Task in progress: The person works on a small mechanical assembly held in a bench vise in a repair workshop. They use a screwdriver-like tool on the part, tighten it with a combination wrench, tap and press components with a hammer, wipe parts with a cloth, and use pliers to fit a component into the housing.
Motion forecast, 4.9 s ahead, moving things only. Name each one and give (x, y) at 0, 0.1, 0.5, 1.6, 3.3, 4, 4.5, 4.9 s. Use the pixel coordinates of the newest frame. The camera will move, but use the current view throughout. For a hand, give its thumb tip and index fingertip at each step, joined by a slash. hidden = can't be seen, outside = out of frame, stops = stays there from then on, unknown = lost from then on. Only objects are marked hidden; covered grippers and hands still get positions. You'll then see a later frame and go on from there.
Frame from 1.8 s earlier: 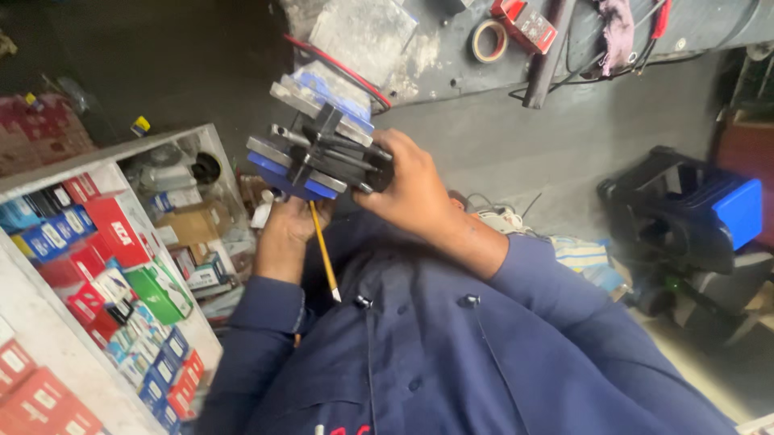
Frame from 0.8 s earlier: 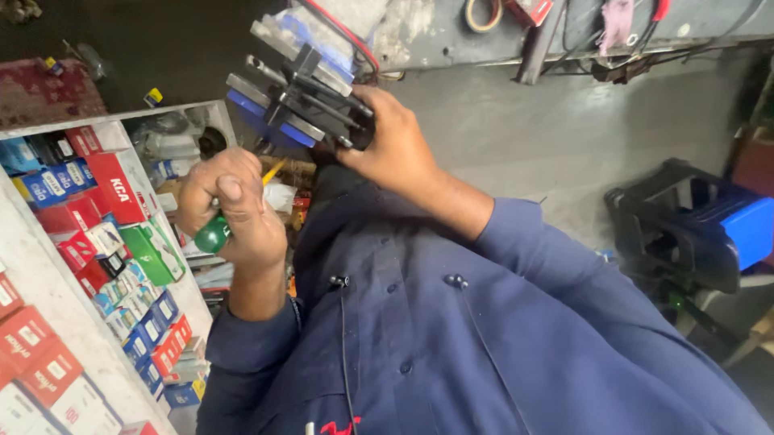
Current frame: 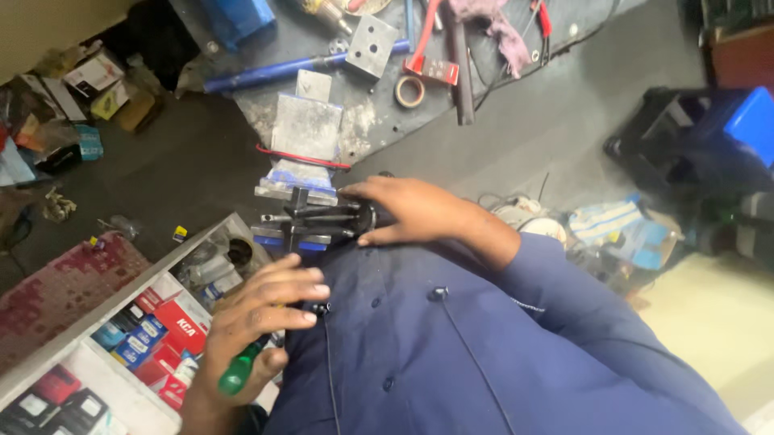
screwdriver with yellow shaft and green handle: (264, 336) (239, 327) (202, 291) (386, 146) hidden (324, 247) (321, 303) (311, 311)
black bearing puller with gear assembly: (321, 220) (318, 218) (318, 218) (318, 218) hidden (288, 218) (297, 214) (297, 214)
left hand: (280, 354)/(305, 319) (240, 369)/(280, 341) (229, 390)/(220, 344) (275, 232)/(229, 218) (474, 119)/(464, 100) (476, 264)/(461, 261) (390, 419)/(378, 403) (352, 434)/(337, 418)
right hand: (365, 246)/(343, 189) (371, 231)/(356, 196) (388, 209)/(387, 218) (419, 149)/(407, 130) (290, 241)/(270, 190) (278, 222)/(266, 151) (285, 223)/(276, 156) (286, 222)/(278, 152)

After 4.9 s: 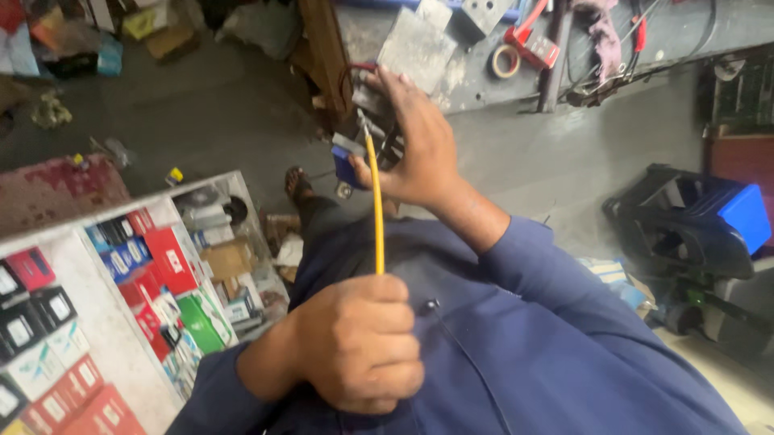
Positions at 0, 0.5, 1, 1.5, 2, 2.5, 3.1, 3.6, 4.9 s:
screwdriver with yellow shaft and green handle: (380, 248) (421, 198) (352, 230) (309, 238) (290, 226) (259, 278) (547, 157) (658, 61) outside
black bearing puller with gear assembly: (385, 141) (369, 135) (361, 133) (364, 139) (368, 141) (376, 147) stops
left hand: (401, 395)/(392, 372) (448, 283)/(448, 206) (361, 253)/(350, 293) (309, 260)/(294, 272) (286, 230)/(273, 240) (258, 295)/(252, 296) (522, 186)/(525, 160) (620, 72)/(639, 47) outside
right hand: (356, 156)/(387, 67) (343, 167)/(376, 62) (349, 168)/(372, 92) (349, 166)/(374, 98) (350, 166)/(372, 98) (372, 181)/(401, 79) (603, 131)/(589, 121) (708, 79)/(707, 75) unknown

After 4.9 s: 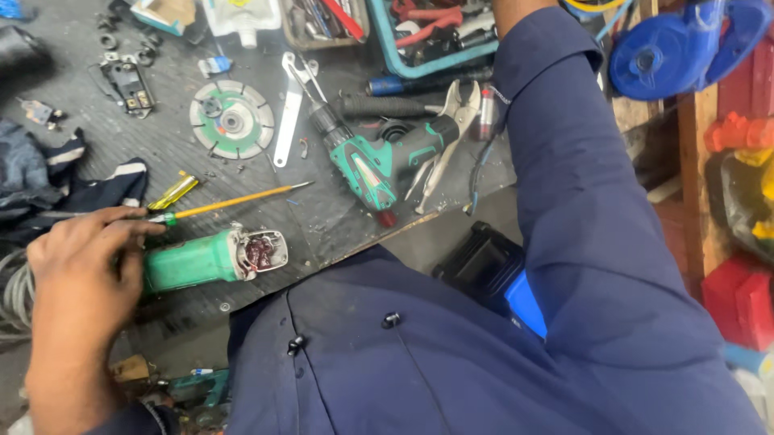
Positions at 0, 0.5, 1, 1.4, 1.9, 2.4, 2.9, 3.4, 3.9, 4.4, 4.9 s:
screwdriver with yellow shaft and green handle: (212, 207) (216, 217) (195, 227) hidden hidden hidden hidden hidden hidden hidden hidden
silver double-ended ring wrench: hidden hidden (441, 13) (70, 382) outside outside outside outside outside outside outside
left hand: (137, 242)/(150, 234) (126, 252)/(144, 235) (145, 283)/(149, 260) outside/(59, 428) outside outside outside outside outside outside outside

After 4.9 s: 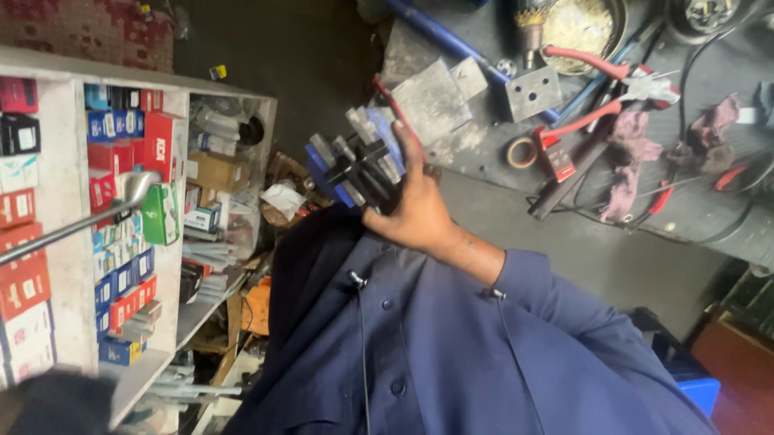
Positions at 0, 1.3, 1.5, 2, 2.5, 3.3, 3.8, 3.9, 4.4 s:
silver double-ended ring wrench: (24, 249) (282, 191) (280, 192) (281, 190) (278, 187) (284, 184) (269, 192) (253, 205) (235, 211)
black bearing puller with gear assembly: (369, 175) (355, 173) (357, 171) (354, 170) (355, 173) (359, 177) (358, 174) (353, 175) (347, 182)
left hand: (92, 213)/(117, 194) (296, 187)/(314, 130) (293, 187)/(311, 131) (297, 181)/(317, 128) (301, 176)/(320, 128) (327, 154)/(323, 135) (255, 209)/(252, 170) (247, 223)/(213, 213) (231, 227)/(191, 252)
right hand: (370, 206)/(406, 120) (366, 208)/(401, 121) (365, 206)/(404, 120) (365, 207)/(402, 121) (366, 207)/(403, 121) (380, 235)/(410, 172) (366, 224)/(395, 169) (362, 218)/(390, 171) (360, 216)/(374, 180)

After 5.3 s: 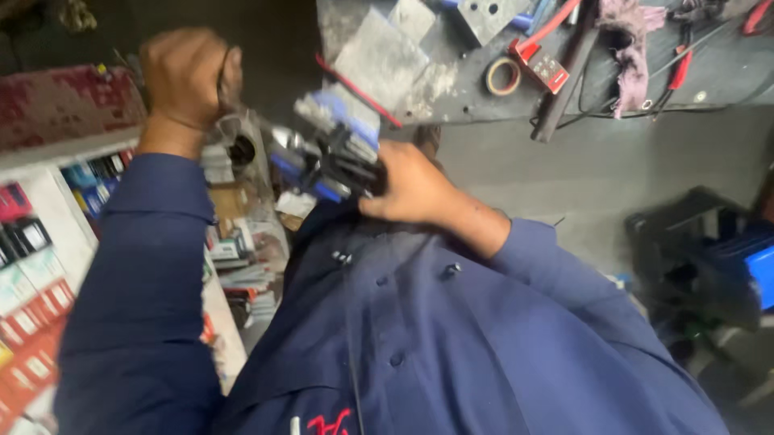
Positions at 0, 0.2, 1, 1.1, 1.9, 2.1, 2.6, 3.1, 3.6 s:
silver double-ended ring wrench: (233, 104) (234, 98) (226, 192) (227, 188) (212, 194) (209, 195) (225, 233) (255, 200) (213, 227)
black bearing puller with gear assembly: (341, 167) (341, 152) (330, 147) (327, 147) (324, 158) (324, 156) (325, 156) (327, 163) (335, 172)
left hand: (238, 63)/(215, 80) (240, 101)/(250, 96) (223, 224)/(224, 132) (223, 225)/(222, 130) (233, 192)/(234, 151) (235, 181)/(240, 156) (252, 188)/(241, 150) (278, 264)/(248, 256) (211, 229)/(197, 240)
right hand: (362, 201)/(359, 158) (364, 191)/(367, 152) (355, 186)/(366, 152) (355, 187)/(365, 153) (352, 194)/(362, 158) (350, 194)/(360, 158) (352, 192)/(362, 155) (352, 195)/(358, 157) (358, 204)/(353, 157)

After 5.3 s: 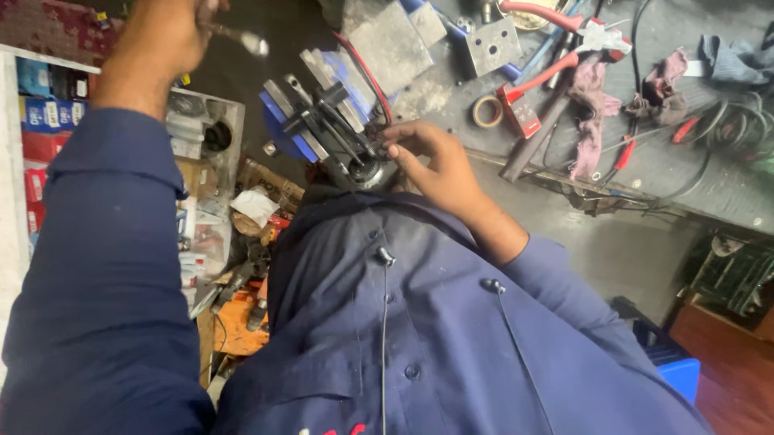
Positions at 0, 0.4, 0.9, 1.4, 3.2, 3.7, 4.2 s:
silver double-ended ring wrench: (200, 21) (176, 96) (204, 138) (244, 148) (261, 59) (244, 62) (222, 67)
left hand: (216, 14)/(217, 12) (167, 117)/(178, 74) (150, 180)/(179, 122) (245, 225)/(212, 181) (280, 28)/(289, 28) unknown
right hand: (391, 151)/(387, 135) (380, 118)/(373, 94) (306, 77)/(272, 67) (301, 83)/(287, 73) (377, 124)/(380, 98) unknown

